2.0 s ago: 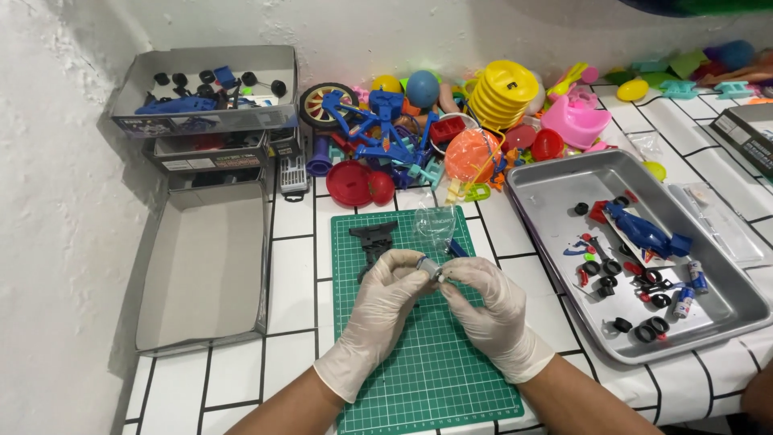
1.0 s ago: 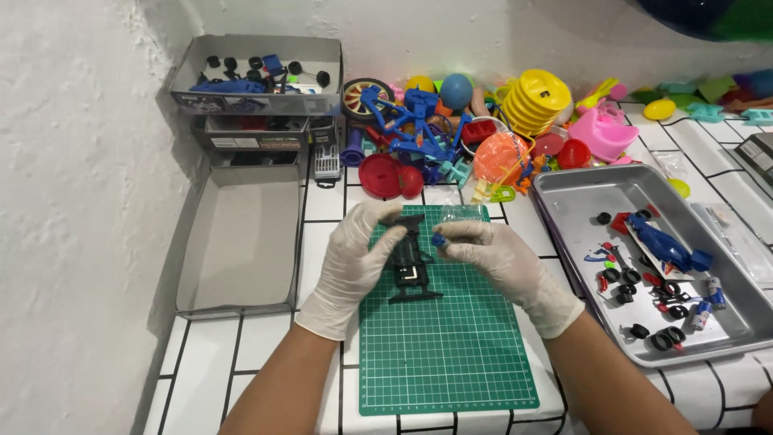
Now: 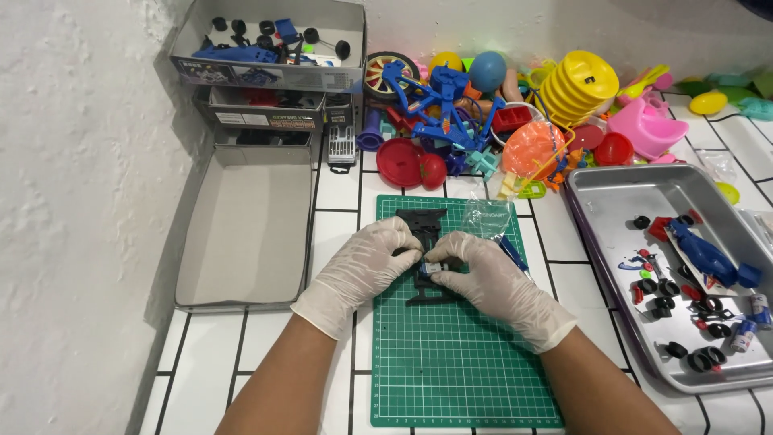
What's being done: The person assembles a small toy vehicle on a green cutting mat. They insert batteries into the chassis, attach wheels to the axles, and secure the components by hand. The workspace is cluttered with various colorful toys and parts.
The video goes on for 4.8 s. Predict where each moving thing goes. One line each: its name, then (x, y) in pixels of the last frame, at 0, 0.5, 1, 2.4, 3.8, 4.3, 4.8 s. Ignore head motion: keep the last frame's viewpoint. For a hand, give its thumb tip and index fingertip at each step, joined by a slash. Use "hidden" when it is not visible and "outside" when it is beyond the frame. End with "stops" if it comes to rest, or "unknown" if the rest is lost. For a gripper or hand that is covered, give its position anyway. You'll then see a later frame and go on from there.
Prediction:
black toy car chassis: (425, 255) (425, 256) (425, 256) (427, 257) (439, 250) (449, 262) (451, 263)
small silver and blue motor: (432, 267) (432, 269) (431, 271) (429, 270) (440, 268) (450, 282) (450, 282)
left hand: (419, 256)/(423, 254) (425, 265)/(425, 252) (422, 266)/(424, 252) (424, 264)/(421, 252) (447, 237)/(436, 223) (479, 265)/(468, 232) (475, 253)/(473, 229)
right hand: (434, 280)/(429, 263) (434, 280)/(427, 267) (433, 277)/(426, 269) (431, 271)/(427, 262) (464, 257)/(464, 232) (457, 250)/(458, 210) (462, 243)/(458, 210)

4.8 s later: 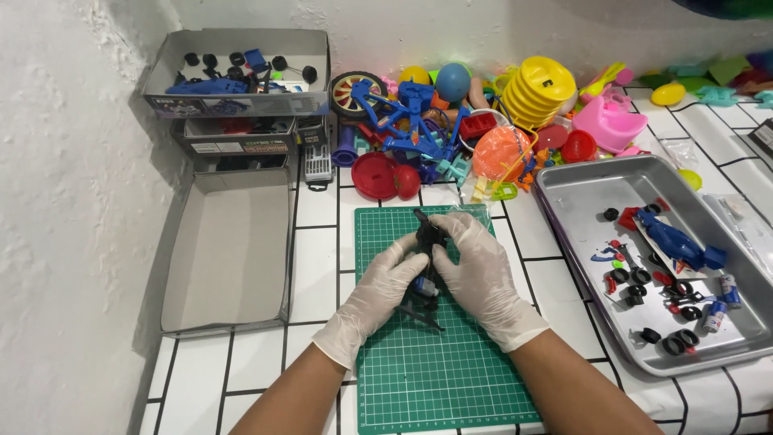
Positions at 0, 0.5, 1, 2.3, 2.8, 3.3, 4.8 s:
black toy car chassis: (426, 268) (418, 265) (416, 262) (410, 252) stops
small silver and blue motor: (424, 286) (417, 281) (414, 278) (409, 268) stops
blue and white battery: (715, 315) (715, 315) (715, 315) (712, 317) (711, 289) (437, 228) (403, 237)
left hand: (440, 257)/(440, 234) (406, 240)/(421, 223) (402, 240)/(414, 221) (394, 231)/(436, 248) (391, 233)/(429, 227) (390, 236)/(407, 221) (396, 246)/(400, 231)
right hand: (435, 248)/(428, 217) (446, 246)/(424, 236) (442, 243)/(428, 233) (728, 307)/(725, 323) (722, 299)/(718, 302) (441, 238)/(432, 209) (407, 255)/(415, 220)

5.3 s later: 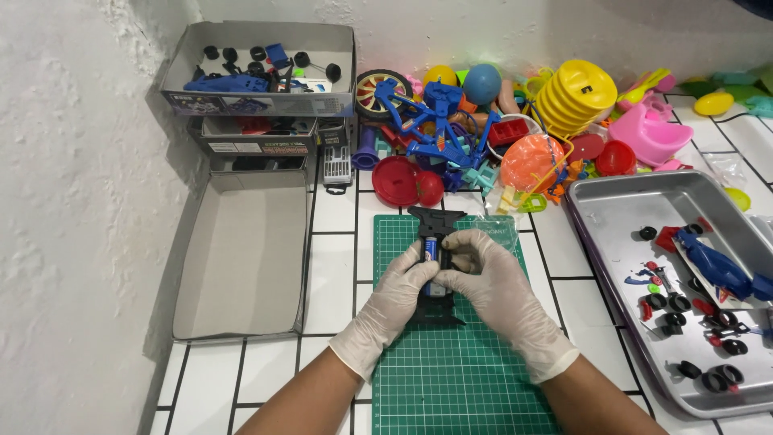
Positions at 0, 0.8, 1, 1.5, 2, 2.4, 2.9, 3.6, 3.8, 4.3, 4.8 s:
blue and white battery: outside outside outside (731, 303) (674, 274) (624, 249) (490, 225) (473, 243) (463, 249) (454, 258) (448, 263)
left hand: (438, 261)/(438, 230) (448, 267)/(449, 235) (449, 264)/(448, 233) (439, 260)/(450, 237) (441, 264)/(452, 245) (439, 262)/(453, 241) (456, 272)/(455, 230) (463, 269)/(456, 229) (459, 267)/(453, 230) (457, 266)/(452, 230) (451, 266)/(448, 228)
right hand: (425, 281)/(439, 244) (481, 223)/(480, 249) (484, 237)/(482, 247) (772, 312)/(758, 300) (760, 319)/(772, 325) (632, 270)/(607, 245) (488, 239)/(487, 203) (467, 251)/(483, 217) (454, 256)/(473, 227) (445, 261)/(457, 236) (454, 257)/(453, 241)

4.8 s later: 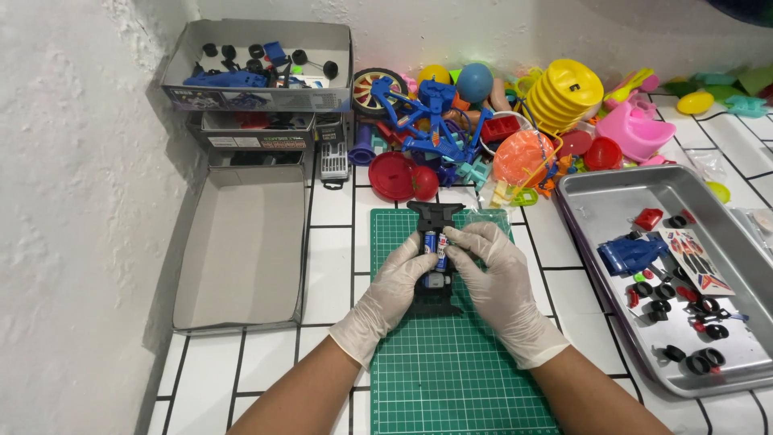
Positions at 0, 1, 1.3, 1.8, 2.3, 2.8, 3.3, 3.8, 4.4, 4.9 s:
black toy car chassis: (435, 259) (442, 259) (441, 260) (440, 261) (440, 263) (433, 259) (441, 264) (452, 277) stops
small silver and blue motor: (435, 280) (444, 282) (441, 282) (438, 282) (437, 283) (430, 277) (440, 286) (448, 301) stops
blue and white battery: (430, 245) (438, 248) (435, 247) (435, 247) (434, 248) (426, 243) (436, 251) (448, 267) stops
blue and white battery: (442, 251) (450, 253) (448, 253) (447, 252) (446, 253) (441, 247) (448, 255) (461, 271) stops
left hand: (445, 255)/(441, 219) (454, 259)/(450, 221) (450, 253)/(447, 223) (450, 261)/(447, 227) (459, 257)/(455, 230) (448, 245)/(445, 231) (465, 266)/(460, 243) (480, 280)/(475, 260) (478, 280)/(472, 247) (482, 281)/(480, 256)
right hand: (447, 247)/(447, 230) (441, 247)/(440, 233) (437, 247)/(437, 237) (436, 248)/(437, 241) (436, 248)/(441, 247) (441, 254)/(435, 240) (466, 237)/(465, 218) (462, 240)/(459, 230) (461, 242)/(461, 239) (451, 250)/(460, 245)

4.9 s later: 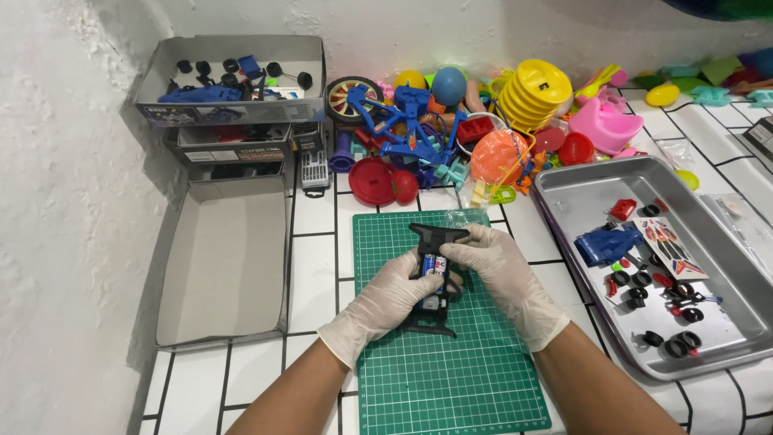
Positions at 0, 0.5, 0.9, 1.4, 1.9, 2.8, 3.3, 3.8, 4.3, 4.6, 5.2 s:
black toy car chassis: (432, 279) (433, 279) (431, 278) (428, 272) (423, 266) stops
small silver and blue motor: (429, 302) (429, 302) (429, 301) (426, 294) (426, 285) stops
blue and white battery: (429, 266) (430, 265) (430, 265) (426, 261) (415, 256) (409, 252) (413, 253) (429, 250) (652, 226) (750, 277) (729, 291)
blue and white battery: (440, 269) (440, 269) (440, 269) (436, 264) (427, 256) (463, 249) (516, 253) (578, 257) (650, 261) hidden hidden
left hand: (462, 280)/(460, 255) (458, 280)/(457, 261) (458, 279)/(458, 258) (453, 272)/(450, 247) (440, 263)/(434, 236) (433, 254)/(432, 227) (413, 244)/(416, 228) (412, 241)/(418, 225) (406, 240)/(429, 240) (407, 243)/(419, 232) (408, 245)/(417, 233)
right hand: (431, 251)/(440, 246) (430, 249)/(443, 244) (430, 250)/(439, 244) (444, 236)/(449, 214) (432, 257)/(428, 238) (464, 243)/(441, 233) (413, 271)/(423, 265) (433, 256)/(433, 254) (639, 231)/(622, 203) (740, 286)/(734, 278) (723, 289)/(734, 292)

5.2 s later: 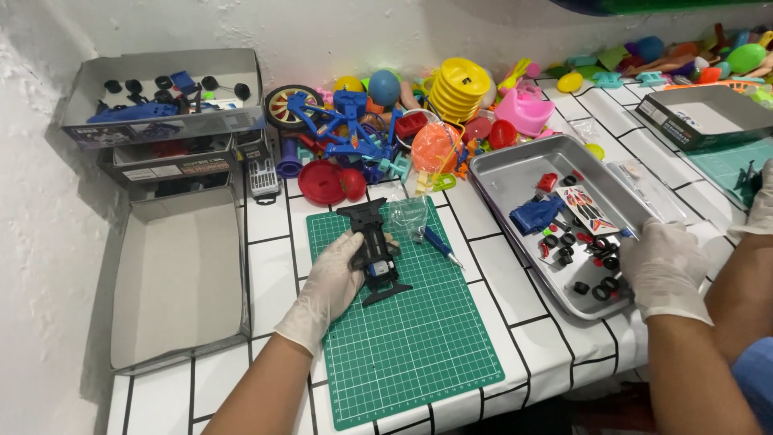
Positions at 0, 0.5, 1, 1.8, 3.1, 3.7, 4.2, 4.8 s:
black toy car chassis: (374, 250) (371, 251) (354, 258) (355, 264) (357, 256) stops
small silver and blue motor: (378, 267) (376, 269) (357, 273) (355, 277) hidden hidden hidden hidden
small black plastic part: hidden hidden (577, 247) (556, 260) (383, 236) (382, 235) (384, 237) (390, 237)
left hand: (359, 235)/(368, 223) (358, 237)/(367, 225) (342, 238)/(324, 221) (338, 247)/(329, 226) (381, 244)/(375, 231) (381, 246)/(364, 219) stops
right hand: (631, 237)/(641, 239) (567, 240)/(568, 238) (582, 246)/(575, 245) (570, 263)/(559, 258) (392, 242)/(388, 227) (392, 241)/(382, 227) (395, 243)/(387, 230) (398, 243)/(393, 235)

